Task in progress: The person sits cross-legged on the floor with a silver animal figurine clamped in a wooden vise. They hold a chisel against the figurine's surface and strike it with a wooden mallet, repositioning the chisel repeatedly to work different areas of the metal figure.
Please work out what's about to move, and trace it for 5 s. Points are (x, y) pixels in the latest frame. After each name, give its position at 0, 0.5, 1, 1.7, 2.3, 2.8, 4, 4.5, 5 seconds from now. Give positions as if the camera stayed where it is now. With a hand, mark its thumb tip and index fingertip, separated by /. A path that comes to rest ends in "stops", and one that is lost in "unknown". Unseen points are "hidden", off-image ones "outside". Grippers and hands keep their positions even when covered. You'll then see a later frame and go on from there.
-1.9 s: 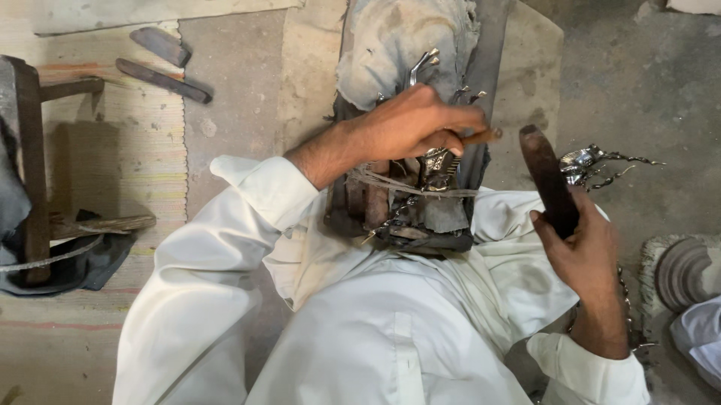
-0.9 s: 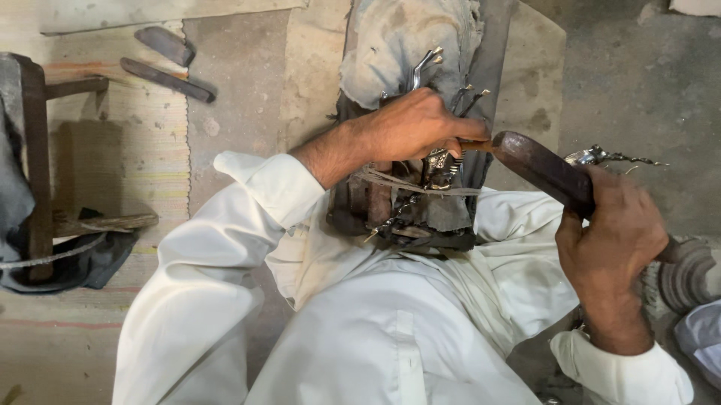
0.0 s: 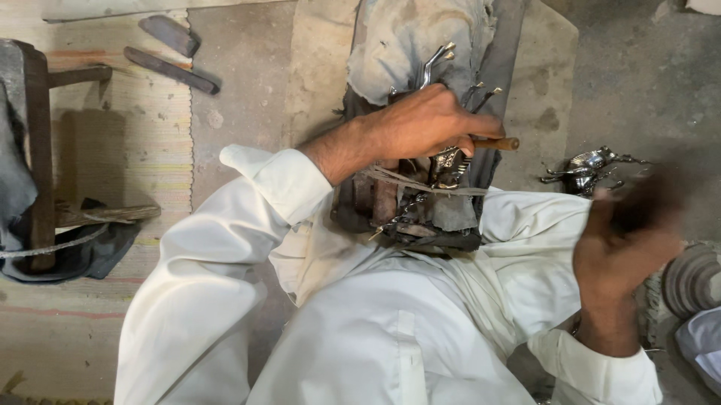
dark wooden mallet stick: (642, 205) (552, 186) (562, 181) (625, 192) (565, 176) (562, 187) (582, 184) (585, 186) (560, 175)
small brown chisel: (491, 143) (478, 147) (479, 149) (481, 150) (478, 146) (477, 139) (474, 151) (474, 152) (461, 102)
left hand: (471, 149)/(491, 133) (461, 152)/(483, 136) (452, 144)/(485, 136) (457, 146)/(486, 138) (462, 148)/(491, 137) (460, 146)/(478, 128) (444, 146)/(473, 140) (439, 143)/(474, 139) (457, 125)/(471, 89)
right hand: (594, 203)/(619, 181) (542, 211)/(567, 193) (586, 207)/(597, 183) (587, 204)/(602, 189) (591, 211)/(606, 194) (558, 216)/(582, 195) (596, 204)/(603, 178) (604, 210)/(610, 186) (568, 207)/(586, 185)

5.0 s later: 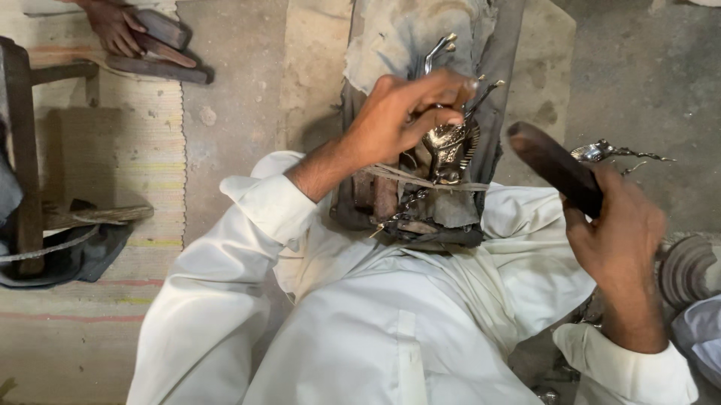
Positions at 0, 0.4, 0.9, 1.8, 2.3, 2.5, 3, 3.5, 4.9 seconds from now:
dark wooden mallet stick: (558, 169) (564, 145) (569, 87) (648, 30) (579, 73) (580, 86) (584, 97) (592, 83) (565, 109)
small brown chisel: (460, 96) (473, 95) (474, 99) (479, 91) (457, 85) (469, 103) (467, 113) stops
left hand: (456, 119)/(469, 83) (478, 114)/(472, 78) (478, 113)/(471, 85) (477, 111)/(470, 80) (466, 107)/(459, 72) (469, 122)/(464, 94) (466, 129)/(456, 110) (467, 127)/(458, 108) (461, 132)/(466, 102)
right hand: (566, 201)/(585, 179) (548, 181)/(571, 163) (609, 102)/(624, 89) (621, 85)/(633, 72) (630, 100)/(636, 81) (608, 110)/(620, 92) (618, 114)/(620, 97) (623, 119)/(621, 97) (607, 131)/(611, 109)

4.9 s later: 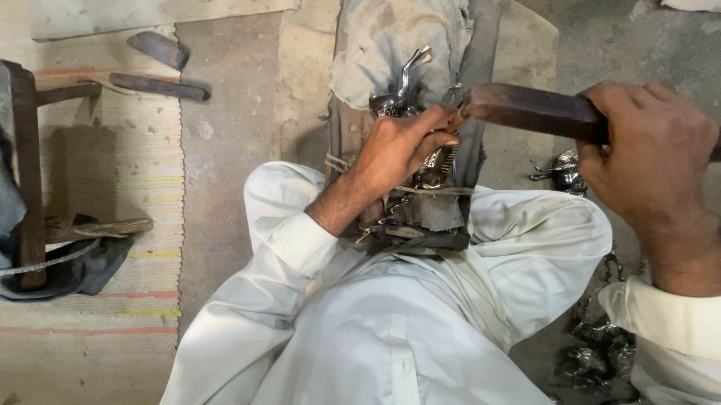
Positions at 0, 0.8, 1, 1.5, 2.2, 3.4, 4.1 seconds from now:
dark wooden mallet stick: (550, 114) (609, 100) (614, 102) (572, 113) (554, 116) (605, 115) (614, 117)
left hand: (450, 139)/(453, 110) (436, 137)/(456, 111) (441, 138)/(457, 109) (446, 136)/(455, 107) (444, 142)/(457, 115) (435, 142)/(459, 115) (447, 145)/(457, 116)
right hand: (592, 134)/(594, 112) (604, 133)/(601, 113) (600, 131)/(616, 110) (616, 145)/(612, 122) (591, 137)/(597, 121) (625, 154)/(614, 130) (595, 140)/(613, 127)

